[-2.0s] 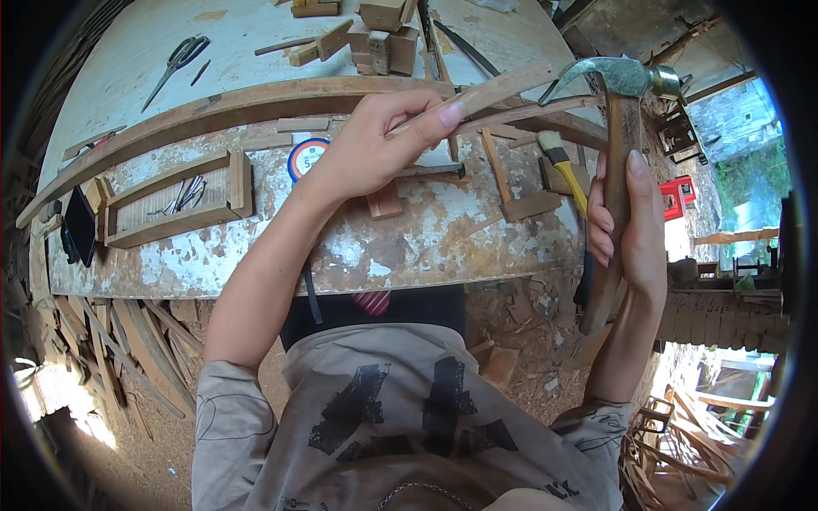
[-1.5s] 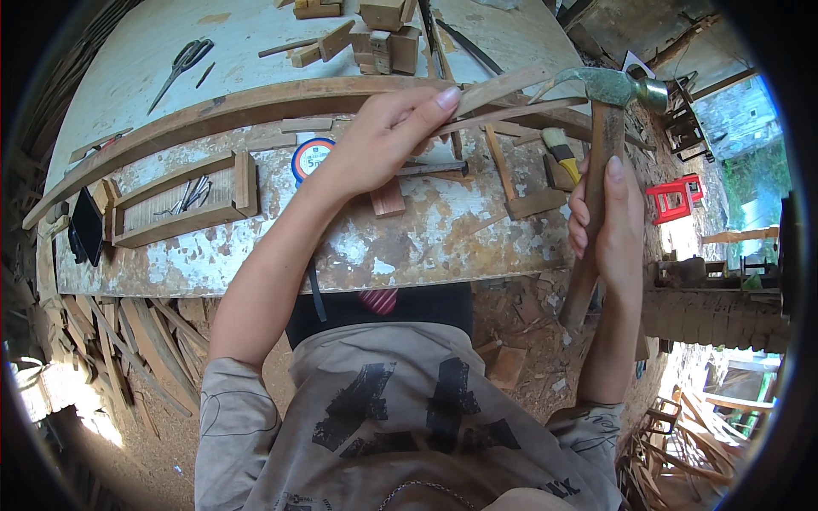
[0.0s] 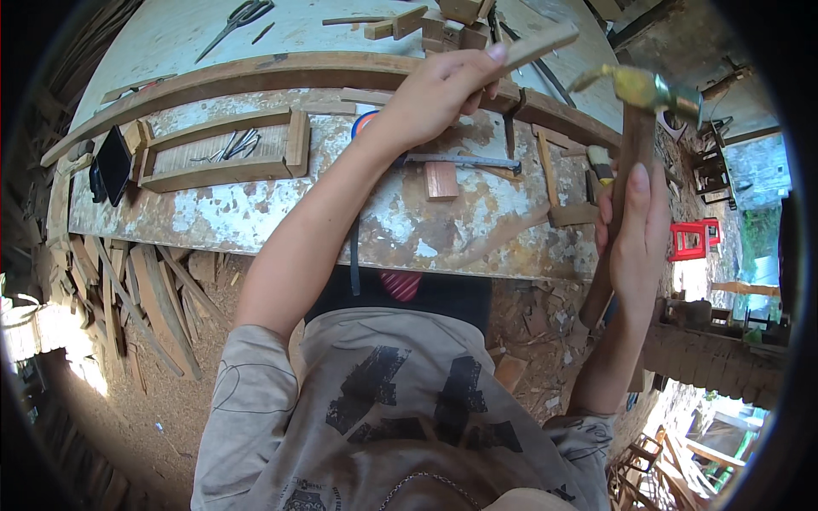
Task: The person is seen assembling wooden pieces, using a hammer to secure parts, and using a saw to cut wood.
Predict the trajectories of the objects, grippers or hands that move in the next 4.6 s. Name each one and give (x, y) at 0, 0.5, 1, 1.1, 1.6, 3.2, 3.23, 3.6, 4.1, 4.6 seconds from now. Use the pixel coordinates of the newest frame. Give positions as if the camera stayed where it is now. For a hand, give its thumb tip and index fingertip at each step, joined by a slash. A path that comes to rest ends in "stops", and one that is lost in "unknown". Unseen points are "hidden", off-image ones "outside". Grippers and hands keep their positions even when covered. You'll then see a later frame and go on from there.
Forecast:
claw hammer with wooden handle: (634, 166) (603, 157) (585, 180) (585, 187) (594, 212) stops
thin wooden strip: (518, 54) (513, 70) (522, 104) (523, 111) (529, 139) hidden hidden hidden hidden hidden
flat wooden strip: (479, 245) (464, 276) (464, 276) (464, 276) (464, 276) (464, 276) (464, 276) (470, 274) (529, 289) (674, 288)
left hand: (500, 47)/(486, 97) (504, 68)/(481, 106) (506, 77)/(484, 93) (511, 94)/(482, 99) (527, 141)/(521, 108) (544, 312)/(539, 304) (544, 312)/(539, 304) (544, 319)/(542, 313) (546, 312)/(543, 308) (559, 337)/(556, 329)
right hand: (639, 163)/(615, 171) (604, 163)/(606, 168) (582, 182)/(600, 168) (587, 188)/(606, 174) (619, 365)/(614, 353) (469, 281)/(453, 277) (469, 281)/(453, 277) (470, 289)/(457, 281) (518, 290)/(520, 296) (681, 296)/(676, 291)

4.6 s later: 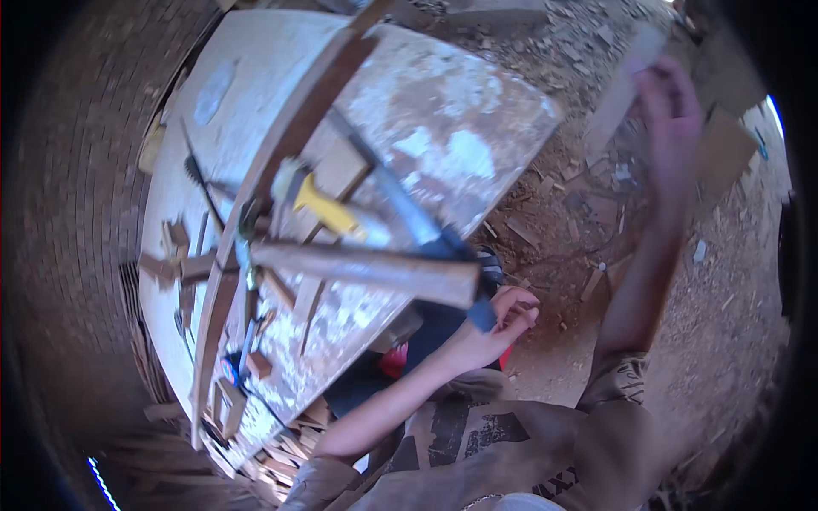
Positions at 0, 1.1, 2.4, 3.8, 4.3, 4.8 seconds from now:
claw hammer with wooden handle: (351, 266) (351, 266) (351, 266) (351, 266) (351, 266) (325, 236)
flat wooden strip: (621, 92) (200, 281) (207, 267) (198, 307) (201, 315) (200, 317)
left hand: (541, 318)/(541, 305) (204, 366)/(220, 339) (179, 324)/(191, 307) (179, 332)/(191, 314) (189, 333)/(199, 311) (188, 332)/(196, 312)
right hand: (657, 74)/(649, 70) (150, 268)/(162, 253) (240, 221)/(222, 199) (199, 286)/(214, 284) (220, 319)/(224, 310) (272, 256)/(262, 223)

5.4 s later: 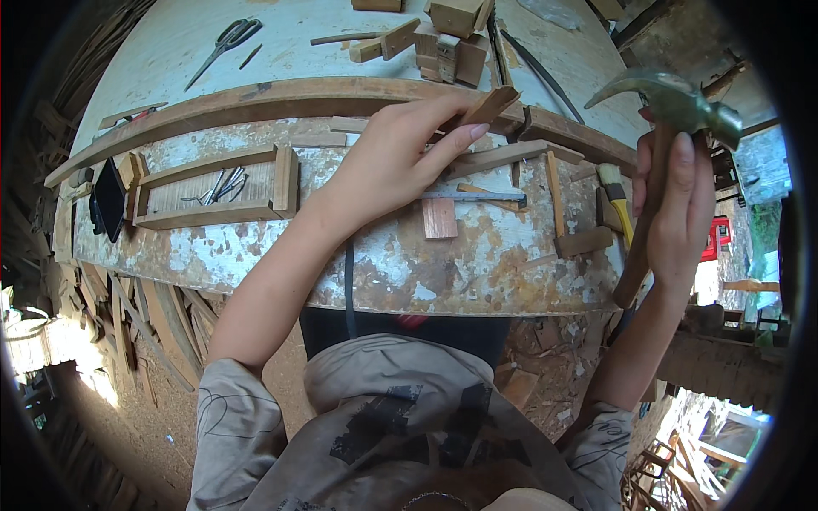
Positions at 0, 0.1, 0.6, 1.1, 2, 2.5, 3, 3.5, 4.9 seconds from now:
claw hammer with wooden handle: (662, 172) (660, 167) (614, 155) (610, 160) (584, 146) (578, 144) (569, 135) (572, 137) (545, 123)
flat wooden strip: (483, 112) (487, 113) (491, 119) (494, 123) (470, 112) (467, 111) (464, 103) (468, 108) (459, 102)
left hand: (485, 134)/(481, 108) (481, 139)/(482, 112) (478, 145)/(481, 115) (478, 147)/(478, 121) (469, 133)/(476, 112) (471, 137)/(474, 116) (467, 131)/(466, 114) (461, 138)/(463, 113) (467, 138)/(456, 118)
right hand: (677, 135)/(650, 121) (691, 128)/(644, 113) (640, 103)/(606, 103) (633, 106)/(599, 107) (618, 90)/(574, 77) (602, 86)/(570, 82) (596, 82)/(563, 68) (594, 82)/(571, 77) (563, 72)/(548, 84)

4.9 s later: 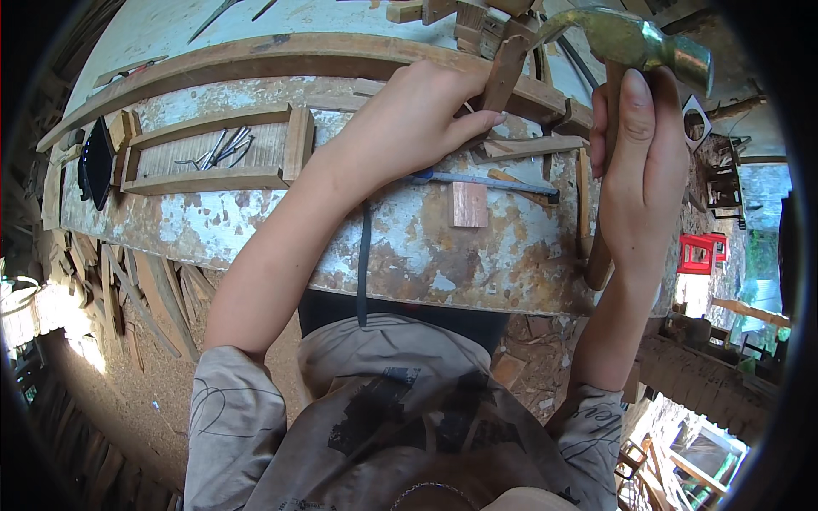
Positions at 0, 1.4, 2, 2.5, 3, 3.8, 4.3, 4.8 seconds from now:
claw hammer with wooden handle: (615, 128) (624, 133) (604, 124) (614, 123) (657, 179) (649, 137) stops
flat wooden strip: (501, 79) (510, 74) (500, 72) (501, 69) (505, 70) (514, 80) (521, 81) (524, 65)
left hand: (506, 119)/(495, 96) (505, 111)/(502, 87) (496, 106)/(491, 86) (493, 101)/(481, 76) (491, 100)/(483, 76) (498, 91)/(493, 70) (512, 83)/(515, 76) (528, 113)/(524, 62)
right hand: (636, 78)/(610, 83) (641, 75)/(611, 60) (619, 82)/(614, 63) (608, 107)/(617, 83) (626, 120)/(635, 108) (563, 162)/(564, 140) (565, 114)/(569, 86) (539, 70)/(571, 54)

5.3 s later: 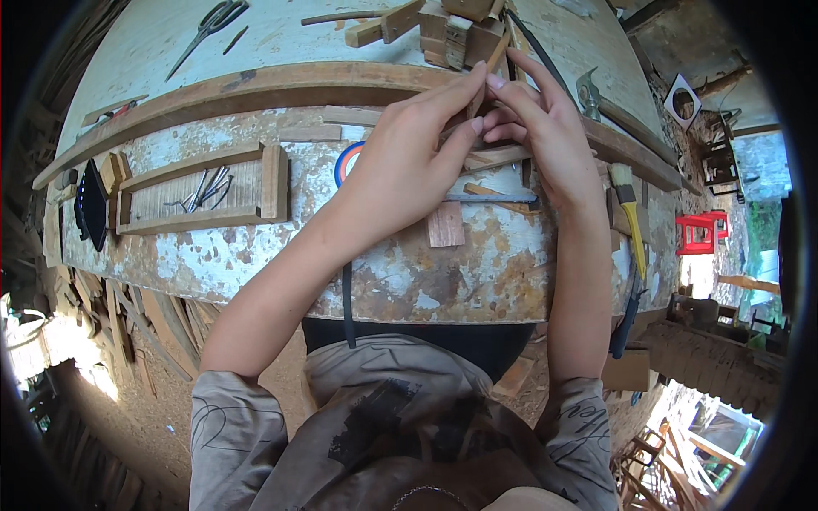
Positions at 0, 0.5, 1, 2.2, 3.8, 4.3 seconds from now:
flat wooden strip: (489, 70) (516, 68) (546, 135) (644, 308) (636, 311) (637, 313)
hand saw with dark handle: (635, 287) (635, 287) (635, 287) (614, 306) (614, 308) (604, 319)
left hand: (488, 126)/(491, 69) (480, 105)/(487, 68) (505, 159)/(511, 128) (627, 313)/(638, 295) (626, 315)/(635, 304) (627, 315)/(637, 306)
right hand: (498, 80)/(510, 60) (530, 68)/(530, 54) (665, 277)/(690, 274) (593, 340)/(584, 332) (572, 324)/(567, 323) (574, 329)/(571, 324)

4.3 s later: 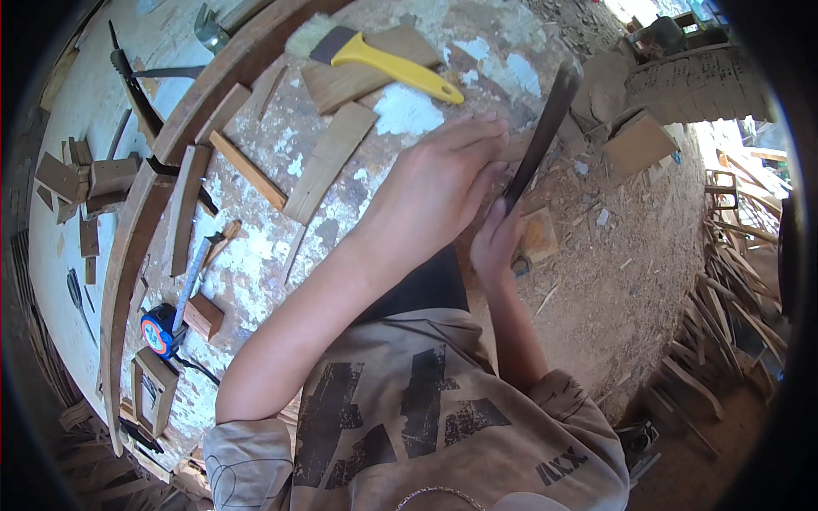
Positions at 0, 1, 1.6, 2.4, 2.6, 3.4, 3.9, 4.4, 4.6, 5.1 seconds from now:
flat wooden strip: (518, 144) (519, 141) (517, 132) (534, 141) (527, 131) (583, 59) (591, 74) hidden hidden hidden
hand saw with dark handle: (537, 147) (565, 117) (561, 114) (554, 136) (549, 123) (591, 118) (586, 97) (605, 100) (613, 102) (529, 26)
left hand: (501, 163)/(508, 135) (500, 166)/(509, 135) (500, 159)/(510, 128) (500, 191)/(514, 130) (495, 183)/(506, 127) (571, 88)/(571, 38) (584, 79)/(583, 52) (583, 85)/(579, 81) (605, 86)/(601, 74) (504, 42)/outside
right hand: (499, 197)/(496, 190) (506, 172)/(506, 159) (496, 181)/(500, 171) (503, 189)/(500, 180) (511, 186)/(503, 185) (554, 164)/(538, 166) (565, 130)/(553, 131) (570, 131)/(563, 128) (594, 132)/(593, 123) (527, 102)/(535, 66)

